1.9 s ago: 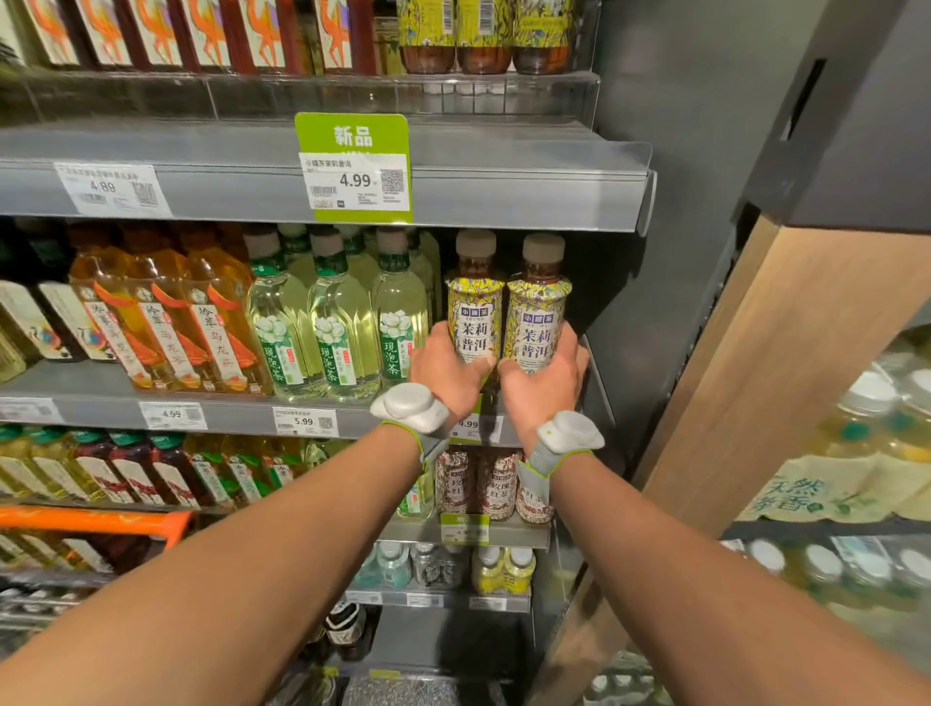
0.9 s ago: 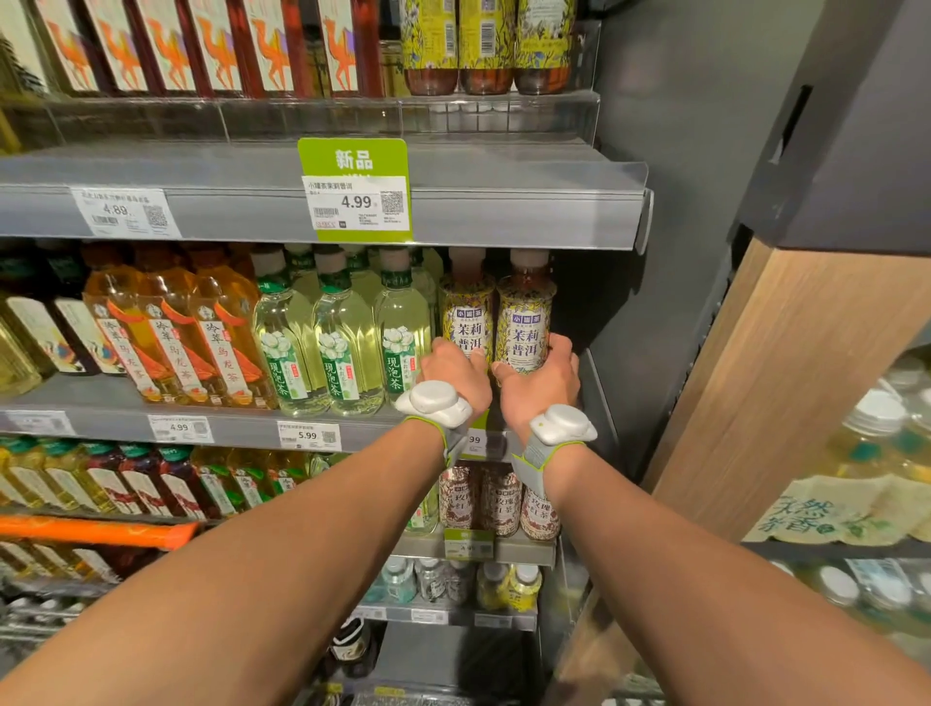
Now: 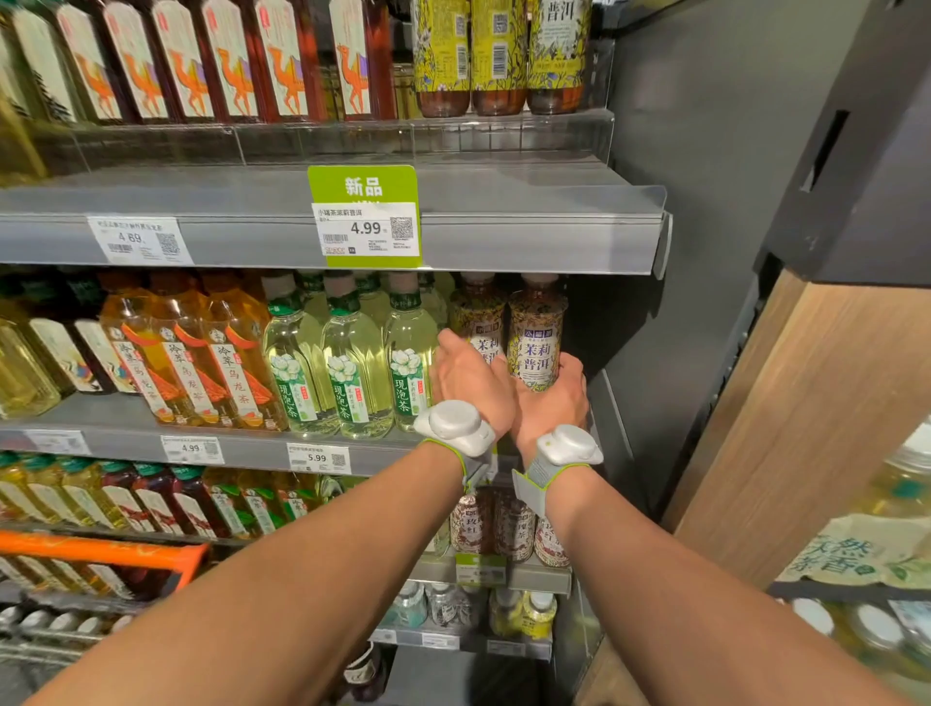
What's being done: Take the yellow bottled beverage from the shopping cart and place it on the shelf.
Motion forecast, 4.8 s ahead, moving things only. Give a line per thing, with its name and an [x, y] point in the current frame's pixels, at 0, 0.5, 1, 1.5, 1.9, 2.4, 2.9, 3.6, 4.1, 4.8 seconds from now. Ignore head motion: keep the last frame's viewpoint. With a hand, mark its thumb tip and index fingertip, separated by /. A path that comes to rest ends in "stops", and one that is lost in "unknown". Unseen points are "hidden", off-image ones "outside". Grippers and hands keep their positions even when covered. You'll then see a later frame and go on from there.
left hand: [491, 354]/[458, 343] [471, 319]/[467, 338] [464, 328]/[470, 340] [458, 324]/[465, 342] [455, 338]/[466, 343] [422, 342]/[422, 328] [7, 549]/[24, 571] outside outside outside
right hand: [502, 368]/[547, 358] [512, 378]/[550, 358] [511, 377]/[551, 356] [500, 379]/[542, 355] [496, 379]/[542, 358] [456, 383]/[501, 372] [82, 553]/[126, 524] outside outside outside

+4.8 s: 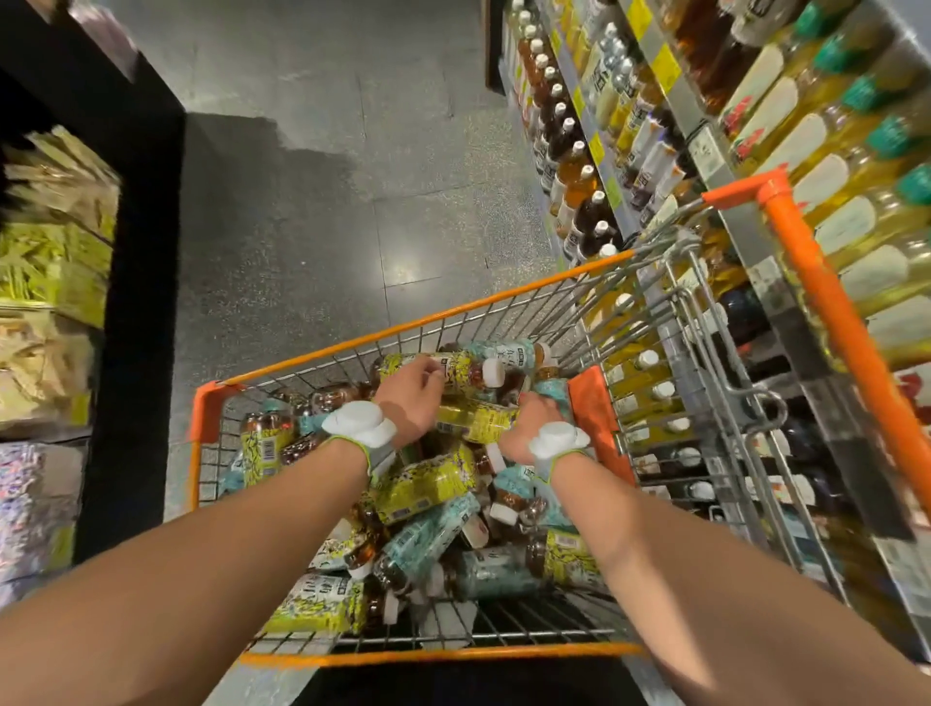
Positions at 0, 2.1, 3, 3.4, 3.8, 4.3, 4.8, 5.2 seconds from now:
yellow-label tea bottle: [477, 421] [318, 393] [329, 377] [315, 381] [245, 411] [426, 640] outside outside
yellow-label tea bottle: [431, 482] [430, 464] [444, 394] [411, 387] [347, 428] outside outside hidden
left hand: [435, 370]/[442, 373] [316, 433]/[340, 391] [343, 388]/[317, 386] [326, 404]/[319, 392] [251, 440]/[247, 416] outside/[421, 673] outside unknown
right hand: [512, 429]/[523, 405] [424, 429]/[461, 446] [435, 358]/[438, 360] [371, 375]/[418, 337] [314, 434]/[392, 367] outside/[589, 648] unknown

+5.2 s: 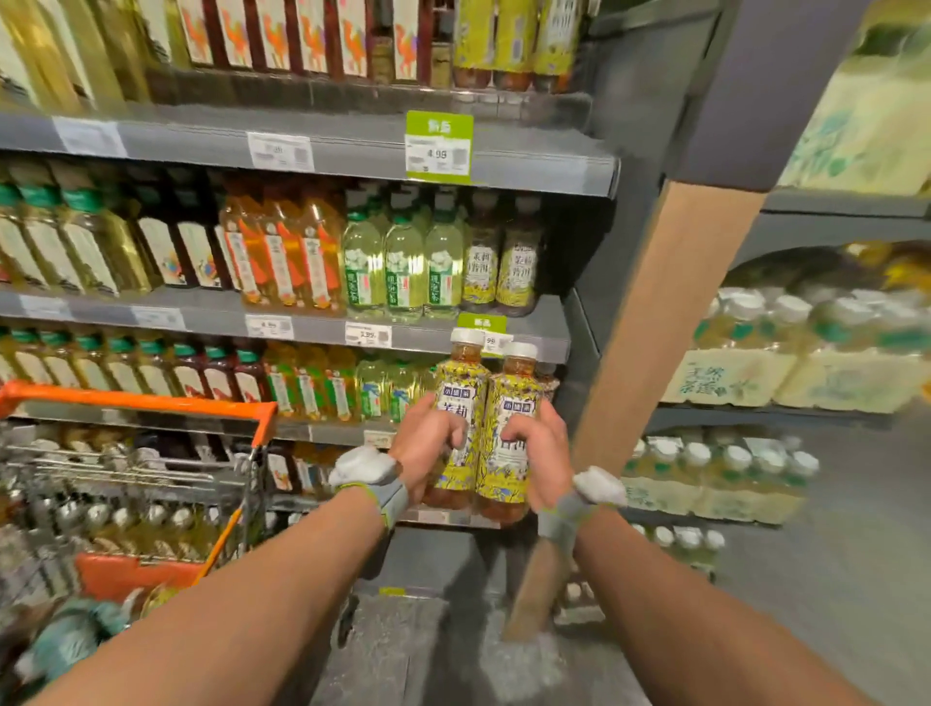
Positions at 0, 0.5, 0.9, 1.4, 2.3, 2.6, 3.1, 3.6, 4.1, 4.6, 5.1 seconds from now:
yellow-label tea bottle: [457, 419] [447, 340] [459, 315] [480, 295] [482, 285] [482, 284] [476, 285] [481, 279] [496, 278] [499, 246] [486, 256]
yellow-label tea bottle: [509, 432] [483, 345] [521, 282] [554, 262] [555, 264] [559, 263] [559, 260] [556, 254] [549, 239] stops
left hand: [455, 457]/[446, 418] [444, 360]/[439, 326] [456, 335]/[455, 298] [484, 312]/[470, 280] [485, 304]/[468, 270] [485, 304]/[467, 269] [478, 308]/[463, 278] [482, 304]/[484, 273] [492, 308]/[474, 265] [488, 275]/[486, 250] [466, 266]/[466, 256]
right hand: [497, 430]/[514, 398] [467, 331]/[512, 332] [508, 280]/[545, 270] [542, 269]/[572, 247] [533, 299]/[573, 290] [541, 298]/[574, 293] [544, 293]/[573, 290] [538, 287]/[576, 270] [483, 266]/[503, 285] [483, 254]/[505, 231] [473, 256]/[497, 253]

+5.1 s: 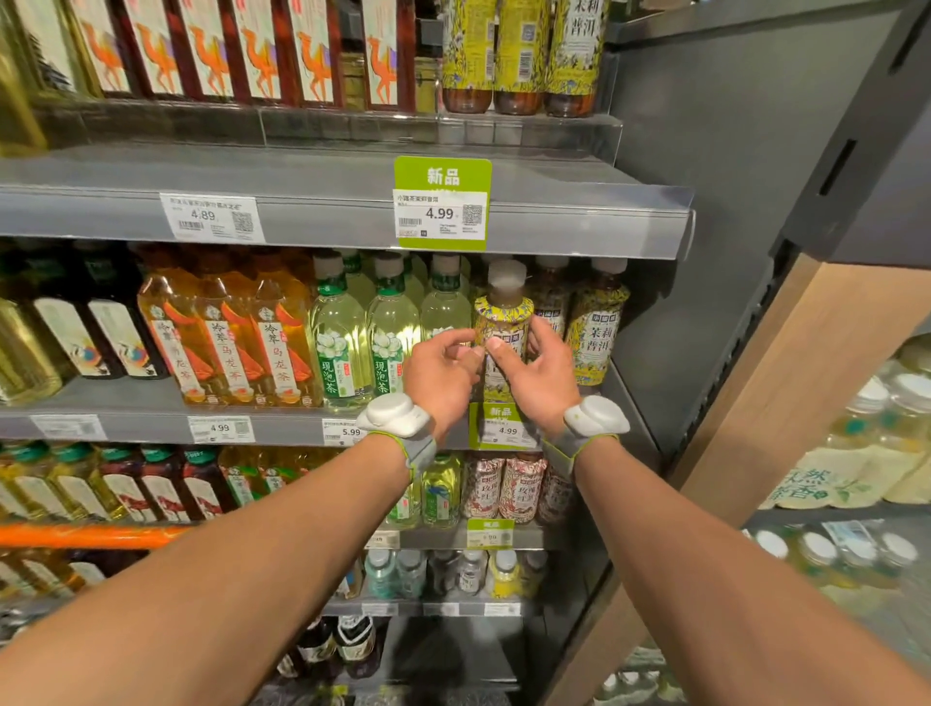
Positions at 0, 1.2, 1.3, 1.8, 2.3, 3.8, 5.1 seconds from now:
left hand: [477, 347]/[475, 333] [469, 361]/[472, 343] [471, 363]/[473, 341] [480, 366]/[475, 344] [490, 362]/[474, 341] outside unknown
right hand: [487, 335]/[514, 323] [503, 368]/[518, 350] [502, 369]/[516, 347] [507, 368]/[516, 340] [502, 382]/[507, 349] outside outside

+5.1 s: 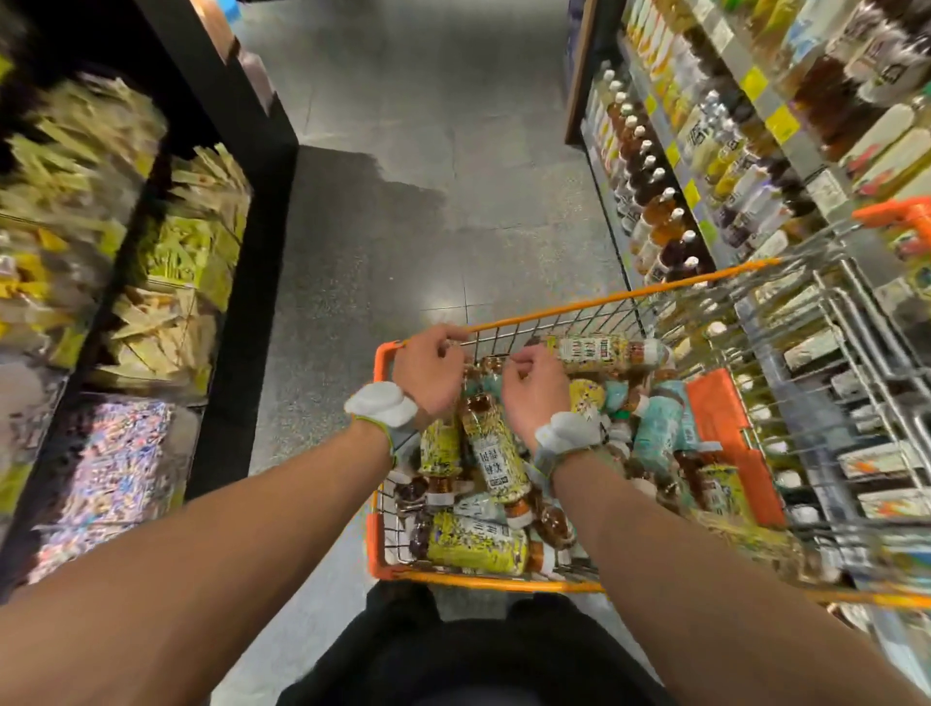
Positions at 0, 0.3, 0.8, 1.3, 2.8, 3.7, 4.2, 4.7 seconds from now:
yellow-label tea bottle: [495, 454] [473, 436] [483, 426] [521, 341] [528, 293] [491, 299] [501, 307] [503, 314]
yellow-label tea bottle: [585, 403] [585, 403] [585, 403] [585, 403] [585, 403] [560, 416] [558, 416] [557, 391]
left hand: [452, 351]/[473, 343] [413, 347]/[435, 341] [437, 350]/[456, 342] [559, 337]/[529, 325] [564, 285]/[535, 270] [519, 259]/[519, 288] [532, 266]/[535, 298] [536, 273]/[540, 299]
right hand: [505, 360]/[508, 359] [465, 403]/[495, 393] [466, 429]/[502, 410] [514, 373]/[539, 328] [575, 297]/[557, 291] [535, 416]/[549, 433] [537, 414]/[537, 420] [531, 372]/[565, 360]

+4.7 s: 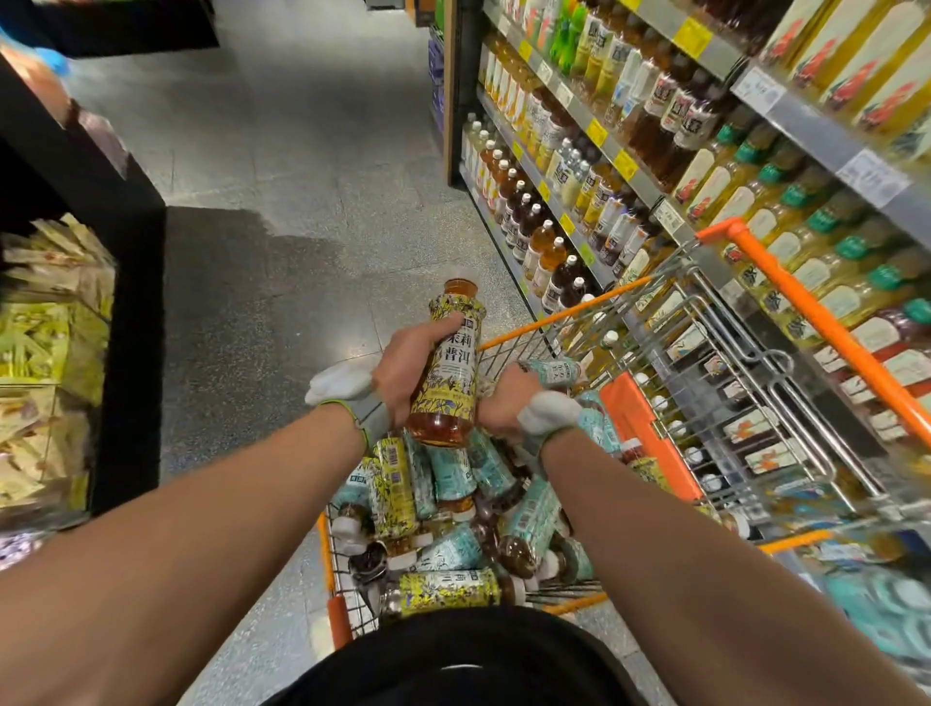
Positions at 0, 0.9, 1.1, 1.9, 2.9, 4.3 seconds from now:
yellow-label tea bottle: [448, 365] [431, 352] [436, 362] [444, 391] [524, 450] outside
yellow-label tea bottle: [503, 423] [496, 373] [509, 393] [507, 395] [590, 502] hidden
left hand: [468, 320]/[474, 342] [446, 307]/[454, 328] [452, 317]/[458, 340] [457, 343]/[467, 365] [550, 416]/[538, 412] outside
right hand: [475, 410]/[502, 392] [470, 370]/[514, 345] [479, 393]/[524, 386] [502, 394]/[501, 396] [582, 445]/[583, 434] outside

